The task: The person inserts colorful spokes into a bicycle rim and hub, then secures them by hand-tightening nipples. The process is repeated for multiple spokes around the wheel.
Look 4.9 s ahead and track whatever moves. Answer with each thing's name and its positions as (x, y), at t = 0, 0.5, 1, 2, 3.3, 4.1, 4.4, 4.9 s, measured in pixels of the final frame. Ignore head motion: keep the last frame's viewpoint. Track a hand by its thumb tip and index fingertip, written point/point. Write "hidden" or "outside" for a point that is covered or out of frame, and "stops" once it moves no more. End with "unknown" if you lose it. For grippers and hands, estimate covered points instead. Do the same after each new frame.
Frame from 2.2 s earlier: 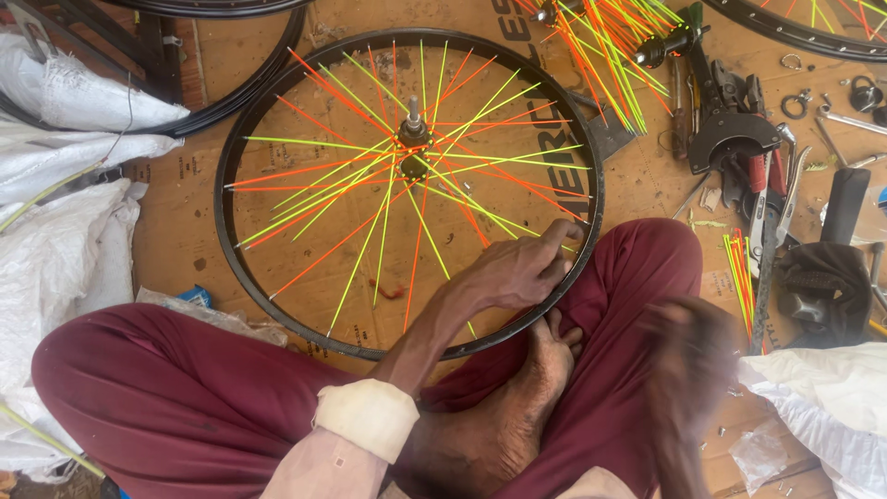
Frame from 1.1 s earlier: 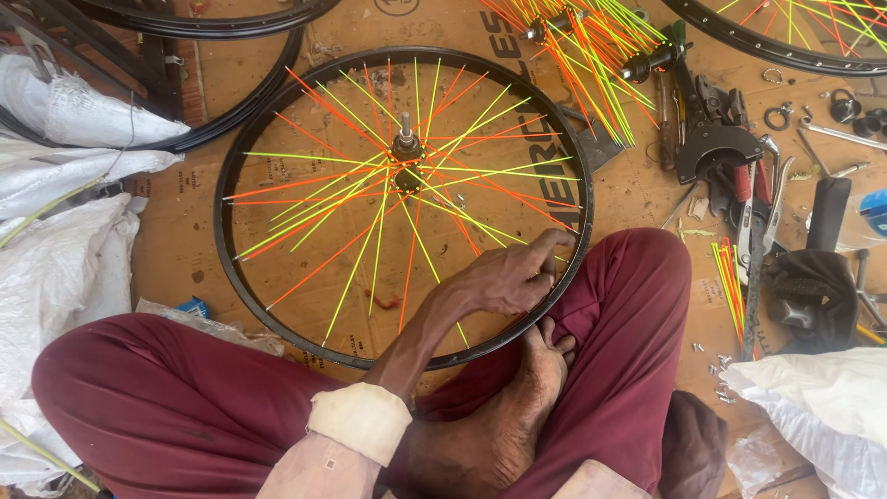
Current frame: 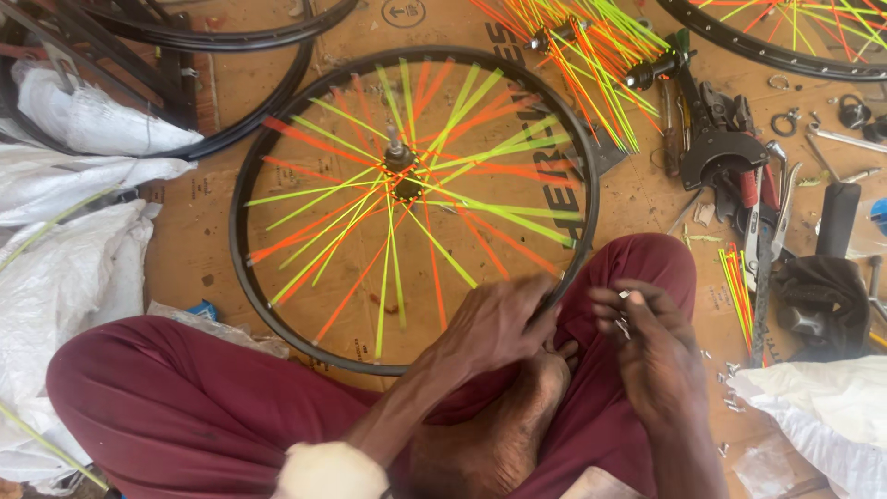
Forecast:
handful of small silver spoke nipples: (622, 322) (602, 313) (601, 311) (590, 300) stops
left hand: (554, 312)/(544, 294) (549, 276)/(554, 259) (549, 278)/(553, 264) (546, 271)/(549, 257) (554, 264)/(568, 223) (552, 265)/(571, 223) (552, 266)/(569, 226) (376, 191)/(363, 165)
right hand: (636, 300)/(623, 288) (569, 303)/(573, 297) (568, 301)/(574, 297) (563, 297)/(565, 290) (564, 292)/(567, 282) stops

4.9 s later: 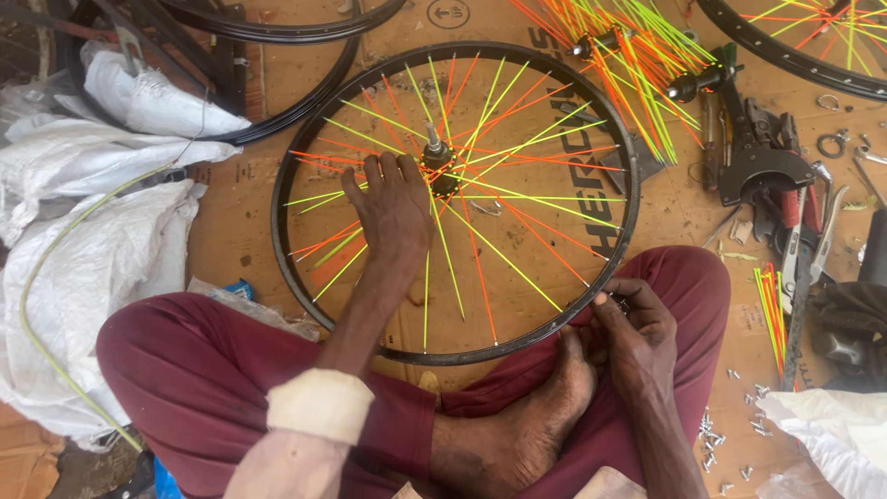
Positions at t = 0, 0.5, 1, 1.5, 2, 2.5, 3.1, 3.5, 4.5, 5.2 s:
left hand: (414, 186)/(403, 160) (411, 190)/(412, 182) (428, 203)/(421, 185) (388, 244)/(381, 239) (330, 306)/(335, 279) (371, 318)/(374, 291) (416, 257)/(397, 218) (398, 234)/(405, 200) (450, 241)/(426, 206) (493, 223)/(483, 208)
right hand: (600, 297)/(599, 291) (608, 287)/(605, 283) (601, 277)/(617, 263) (585, 272)/(626, 239) (585, 274)/(626, 234) (589, 270)/(621, 216) (597, 260)/(622, 216) (608, 259)/(625, 234) (608, 260)/(623, 229) (629, 259)/(628, 239)

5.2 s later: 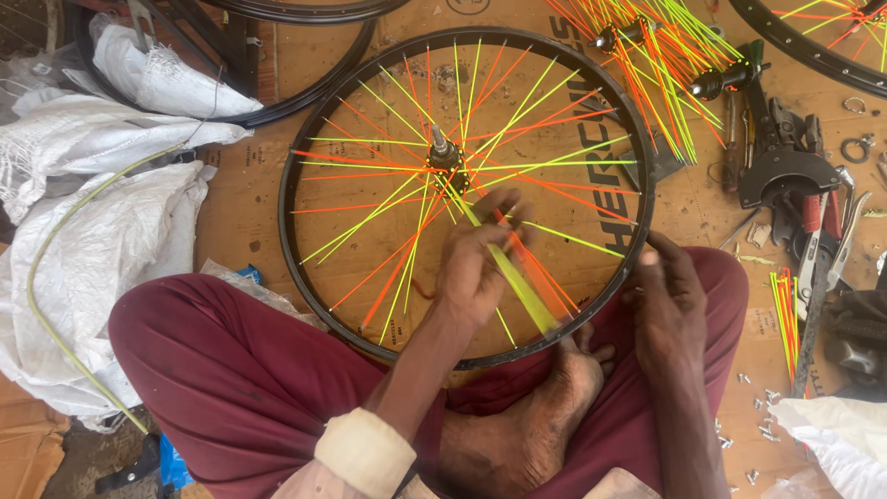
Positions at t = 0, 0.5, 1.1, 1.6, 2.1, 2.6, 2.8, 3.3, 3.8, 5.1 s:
handful of small silver spoke nipples: hidden (651, 322) (664, 308) (657, 304) (654, 290) (653, 291) (650, 292) (660, 294) hidden (654, 287)
left hand: (508, 217)/(498, 201) (569, 247)/(548, 222) (600, 272)/(609, 256) (600, 272)/(605, 250) (624, 261)/(624, 233) (615, 269)/(624, 225) (620, 264)/(627, 224) (637, 222)/(635, 203) (611, 266)/(614, 252) (624, 253)/(630, 222)
right hand: (644, 259)/(644, 238) (661, 287)/(651, 280) (633, 293)/(639, 284) (627, 294)/(639, 285) (628, 288)/(636, 270) (625, 286)/(632, 271) (626, 285)/(632, 270) (672, 294)/(671, 275) (652, 294)/(651, 282) (625, 286)/(632, 269)

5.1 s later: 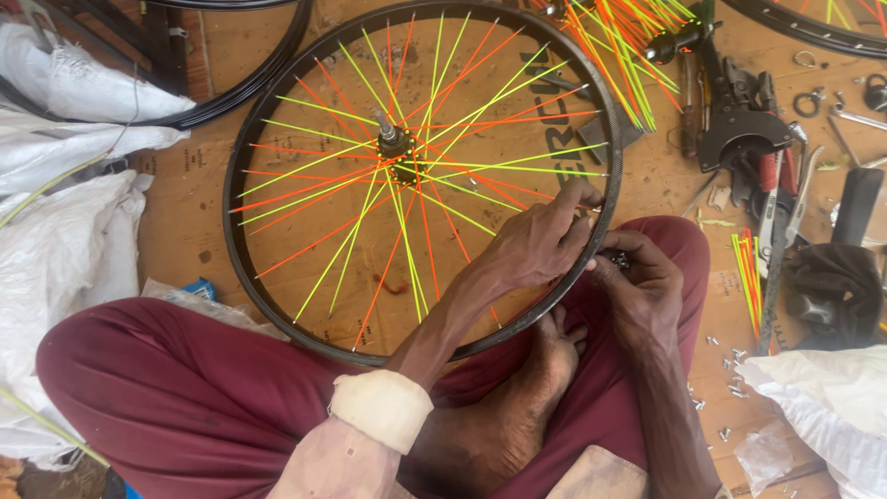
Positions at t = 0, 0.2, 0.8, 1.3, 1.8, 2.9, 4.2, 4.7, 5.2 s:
handful of small silver spoke nipples: (619, 259) (619, 260) (617, 260) (616, 261) (613, 259) (604, 300) (605, 306) (599, 295) (598, 297)
left hand: (587, 228)/(591, 196) (582, 232)/(593, 195) (585, 232)/(595, 189) (581, 229)/(588, 186) (585, 229)/(593, 188) (496, 208)/(480, 187) (553, 272)/(560, 257) (553, 277)/(559, 261) (563, 274)/(569, 237)
right hand: (591, 261)/(596, 244) (591, 259)/(596, 242) (589, 258)/(591, 244) (589, 256)/(591, 242) (590, 257)/(591, 242) (607, 275)/(605, 265) (576, 297)/(579, 290) (571, 289)/(574, 281) (567, 292)/(575, 278)

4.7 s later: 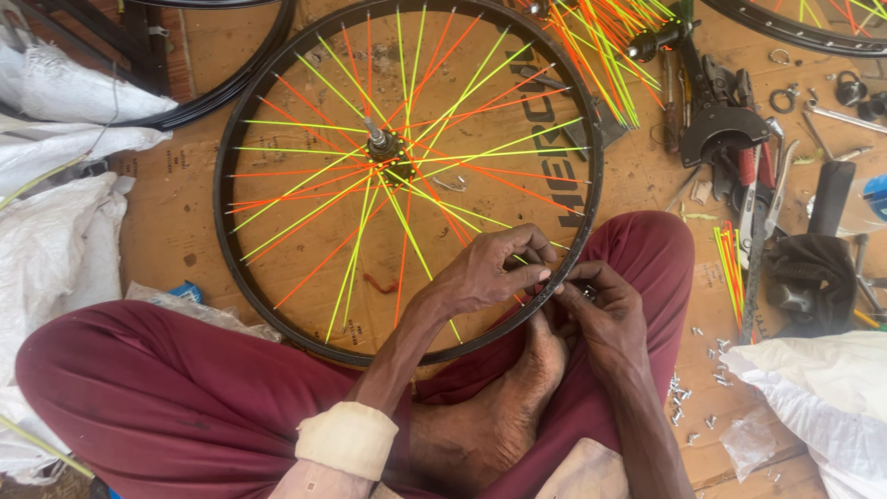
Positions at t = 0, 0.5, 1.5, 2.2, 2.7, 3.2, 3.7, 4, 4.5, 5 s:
handful of small silver spoke nipples: (588, 290) (587, 291) hidden (591, 269) (612, 260) (606, 259) (599, 260) (599, 260) (595, 253) (595, 252)
left hand: (543, 273)/(547, 257) (552, 270)/(557, 233) (550, 265)/(559, 224) (546, 233)/(544, 213) (560, 230)/(567, 216) (550, 239)/(559, 231) (553, 240)/(557, 231) (565, 242)/(566, 220) (565, 227)/(565, 201) (568, 230)/(571, 189)
right hand: (560, 285)/(562, 277) (557, 287)/(564, 273) (600, 280)/(597, 269) (598, 273)/(593, 262) (586, 257)/(589, 248) (579, 257)/(587, 247) (575, 259)/(577, 253) (572, 257)/(573, 247) (573, 255)/(576, 240) (574, 251)/(577, 239)

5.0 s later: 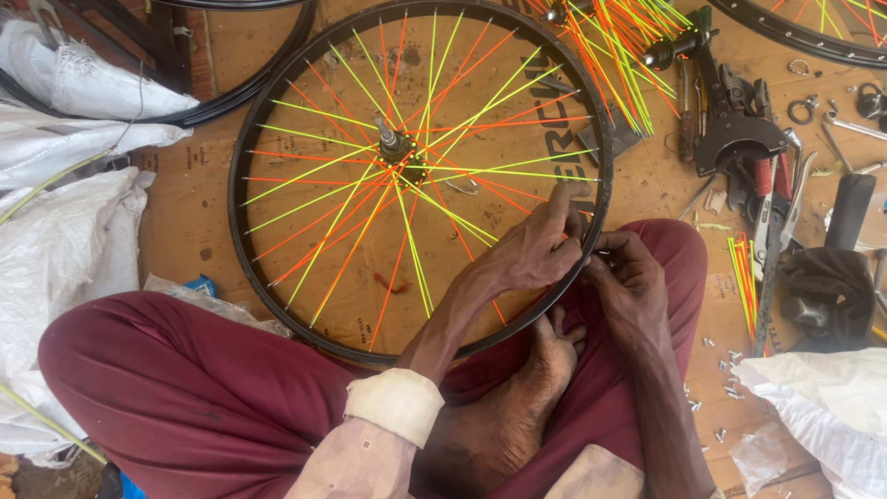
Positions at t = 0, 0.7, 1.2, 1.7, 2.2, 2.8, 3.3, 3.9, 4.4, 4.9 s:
handful of small silver spoke nipples: (607, 259) hidden hidden hidden hidden hidden (602, 284) (603, 281) (607, 290) (618, 305)
left hand: (580, 236)/(584, 196) (581, 231)/(585, 198) (551, 221)/(548, 198) (384, 182)/(379, 172) (410, 198)/(404, 190) (461, 194)/(454, 184) (524, 252)/(499, 250) (527, 238)/(515, 226) (546, 232)/(495, 229) (567, 254)/(567, 246)
right hand: (586, 257)/(588, 245) (587, 255)/(588, 244) (603, 255)/(603, 241) (583, 281)/(574, 279) (569, 285)/(560, 289) (578, 275)/(572, 283) (593, 252)/(586, 255) (597, 246)/(590, 247) (595, 255)/(588, 252) (616, 266)/(606, 255)

